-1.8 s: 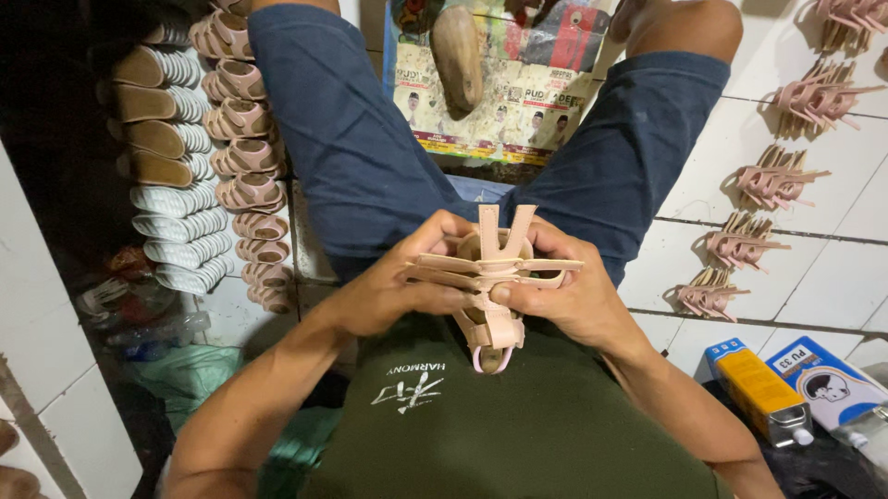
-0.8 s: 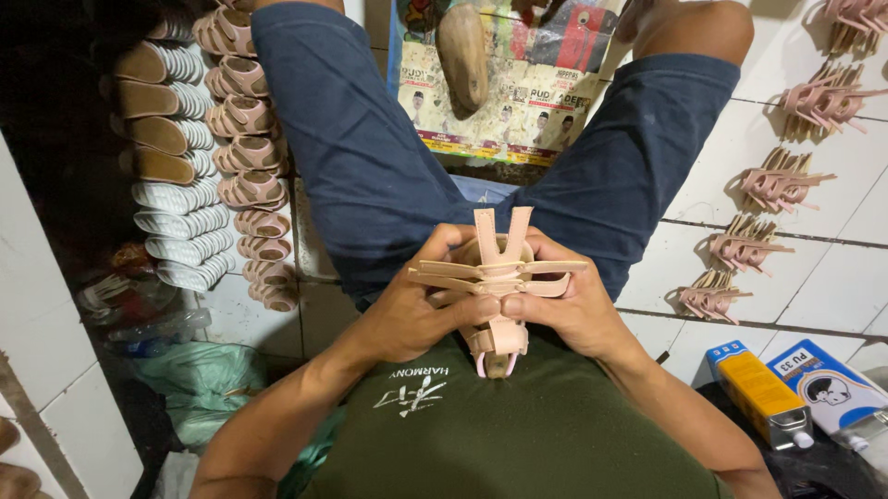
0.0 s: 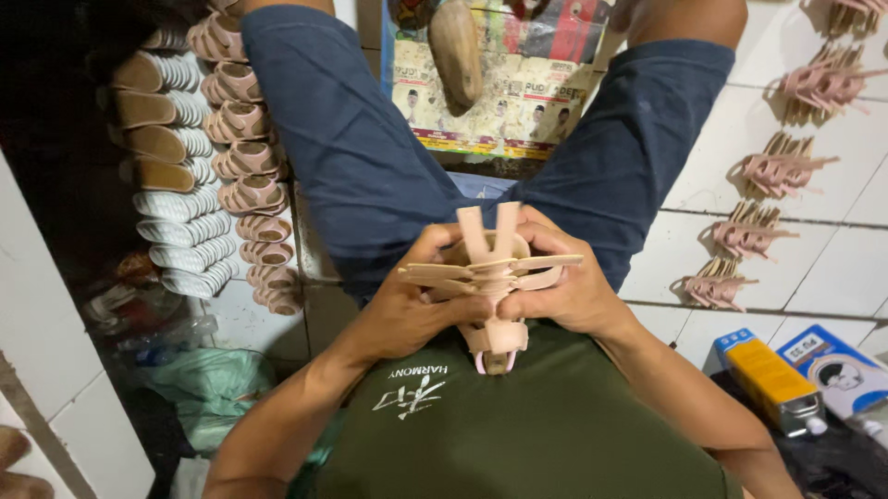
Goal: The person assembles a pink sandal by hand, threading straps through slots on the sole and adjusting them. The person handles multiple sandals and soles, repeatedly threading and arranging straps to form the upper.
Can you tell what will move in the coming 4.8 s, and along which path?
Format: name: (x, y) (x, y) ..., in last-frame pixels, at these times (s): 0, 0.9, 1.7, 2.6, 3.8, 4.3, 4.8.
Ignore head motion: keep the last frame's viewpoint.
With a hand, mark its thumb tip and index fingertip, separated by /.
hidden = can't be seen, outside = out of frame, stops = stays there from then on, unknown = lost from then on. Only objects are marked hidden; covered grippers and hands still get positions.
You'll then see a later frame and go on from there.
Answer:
pink strappy sandal on a wooden last: (493, 291) (458, 296) (452, 300) (486, 295) (543, 296) (481, 277) (539, 302)
left hand: (487, 311)/(479, 245) (441, 310)/(420, 238) (429, 310)/(415, 241) (472, 317)/(466, 251) (495, 272)/(502, 275) (453, 255)/(456, 246) (491, 276)/(494, 282)
right hand: (499, 318)/(489, 252) (498, 288)/(492, 288) (497, 287)/(479, 286) (535, 307)/(513, 206) (580, 291)/(543, 237) (499, 270)/(485, 220) (578, 302)/(548, 247)

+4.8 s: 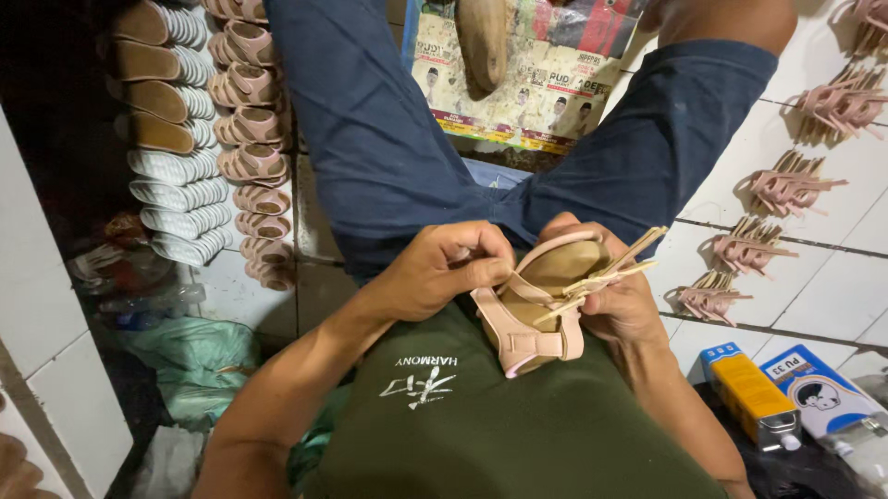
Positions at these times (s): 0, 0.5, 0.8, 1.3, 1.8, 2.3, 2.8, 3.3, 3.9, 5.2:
pink strappy sandal on a wooden last: (547, 298) (564, 347) (512, 288) (511, 305) (506, 302) (508, 306) (512, 316) (510, 321) (517, 325) (507, 326)
left hand: (499, 268)/(502, 274) (509, 310)/(619, 209) (494, 328)/(488, 198) (518, 297)/(518, 244) (509, 295)/(507, 246) (513, 300)/(510, 249) (519, 313)/(519, 269) (510, 326)/(514, 269) (518, 329)/(520, 266) (506, 328)/(515, 269)
right hand: (587, 302)/(559, 243) (584, 347)/(561, 294) (521, 304)/(533, 203) (582, 289)/(569, 218) (566, 278)/(454, 197) (578, 244)/(523, 179) (518, 240)/(531, 251) (521, 245)/(530, 259) (577, 267)/(551, 265) (546, 277)/(541, 260)

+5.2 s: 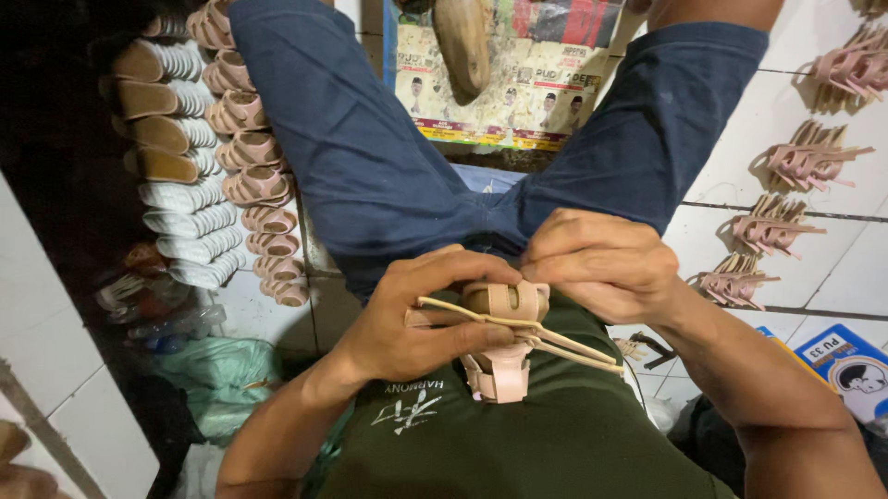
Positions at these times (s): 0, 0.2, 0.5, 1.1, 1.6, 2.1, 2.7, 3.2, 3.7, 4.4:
pink strappy sandal on a wooden last: (502, 337) (504, 351) (503, 337) (502, 301) (502, 303) (503, 303) (505, 302) (504, 308) (516, 304) (519, 313)
left hand: (501, 338)/(505, 278) (504, 359)/(500, 295) (501, 340)/(498, 275) (496, 281)/(473, 247) (472, 265)/(468, 256) (477, 264)/(469, 258) (483, 267)/(471, 255) (477, 269)/(469, 260) (483, 255)/(482, 250) (496, 254)/(510, 240)
right hand: (539, 283)/(532, 267) (548, 343)/(531, 294) (545, 325)/(522, 286) (560, 281)/(569, 280) (557, 277)/(565, 277) (552, 306)/(563, 252) (545, 267)/(557, 255) (545, 270)/(555, 267) (580, 272)/(585, 266) (579, 281)/(585, 276)

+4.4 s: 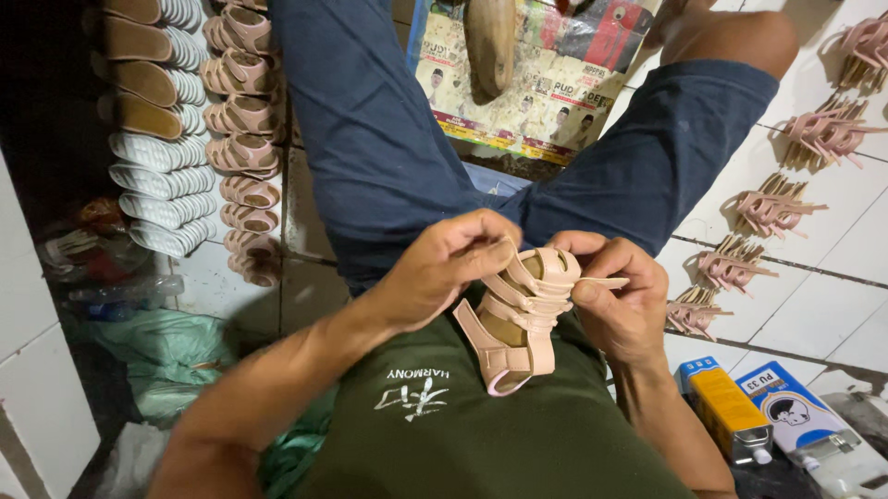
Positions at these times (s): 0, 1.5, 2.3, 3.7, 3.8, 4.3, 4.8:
pink strappy sandal on a wooden last: (519, 316) (489, 322) (481, 318) (450, 316) (449, 317) (447, 338) (528, 320)
left hand: (504, 254)/(518, 243) (486, 305)/(473, 265) (460, 321)/(459, 257) (415, 295)/(412, 249) (414, 296)/(411, 251) (413, 334)/(414, 273) (526, 304)/(514, 263)
right hand: (582, 291)/(585, 287) (545, 266)/(533, 280) (539, 253)/(511, 204) (507, 276)/(496, 283) (502, 277)/(492, 283) (485, 319)/(422, 198) (578, 303)/(547, 248)

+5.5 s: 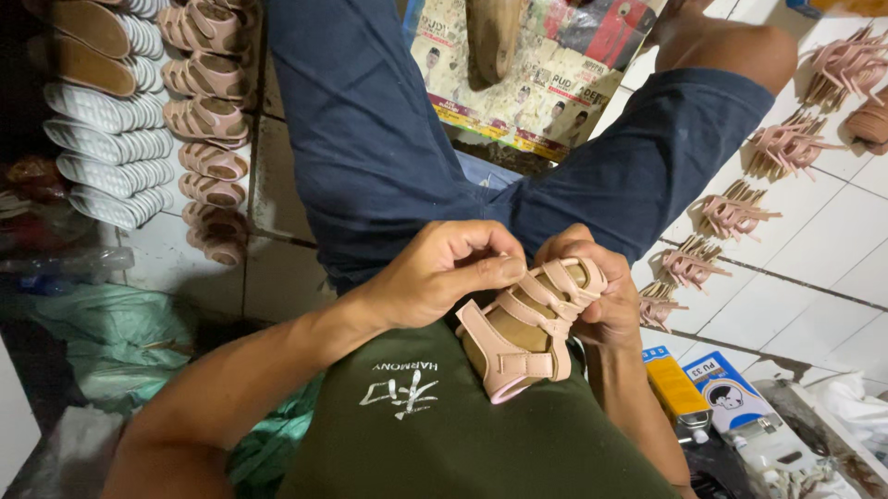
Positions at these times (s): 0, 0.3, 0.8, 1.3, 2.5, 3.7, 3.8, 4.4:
pink strappy sandal on a wooden last: (530, 326) (536, 343) (497, 234) (519, 160) (576, 115) (651, 50) (672, 35) (826, 92)
left hand: (516, 270)/(521, 276) (537, 299)/(608, 233) (494, 218)/(509, 198) (492, 143)/(510, 142) (551, 105)/(566, 54) (623, 129)/(605, 72) (634, 118)/(615, 79) (726, 145)/(718, 96)
right hand: (593, 313)/(565, 259) (598, 351)/(577, 280) (544, 248)/(594, 169) outside/(586, 480) (586, 189)/(658, 135) (685, 123)/(691, 78) (693, 120)/(690, 72) (745, 164)/(742, 155)

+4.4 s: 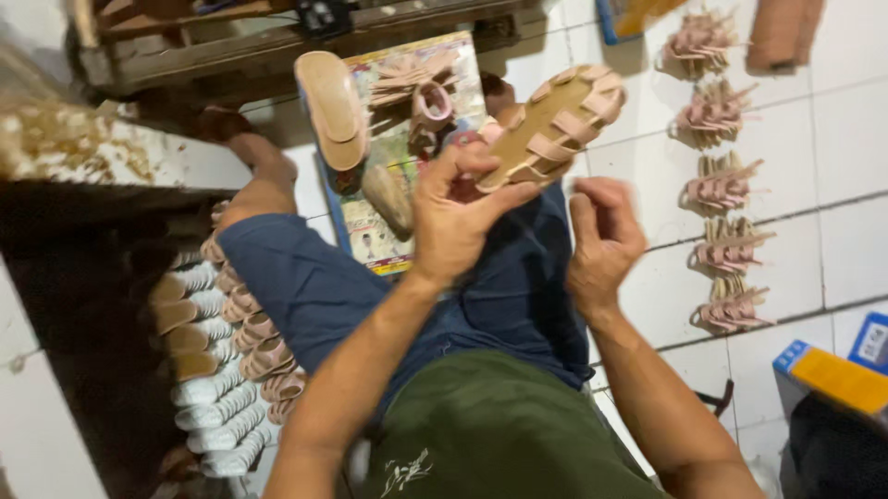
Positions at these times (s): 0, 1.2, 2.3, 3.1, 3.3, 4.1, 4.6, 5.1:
pink strappy sandal on a wooden last: (551, 129) (530, 196) (545, 225) (557, 235) (553, 244) (568, 245) (534, 156) (498, 158)
left hand: (524, 190)/(498, 169) (521, 197)/(514, 183) (527, 250)/(531, 209) (533, 257)/(511, 240) (533, 268)/(529, 251) (540, 268)/(537, 240) (511, 220)/(481, 142) (488, 198)/(451, 129)
right hand: (565, 186)/(566, 180) (545, 175)/(540, 168) (536, 246)/(554, 206) (547, 211)/(558, 199) (559, 247)/(552, 225) (560, 220)/(559, 185) (557, 196)/(544, 142) (514, 198)/(525, 146)

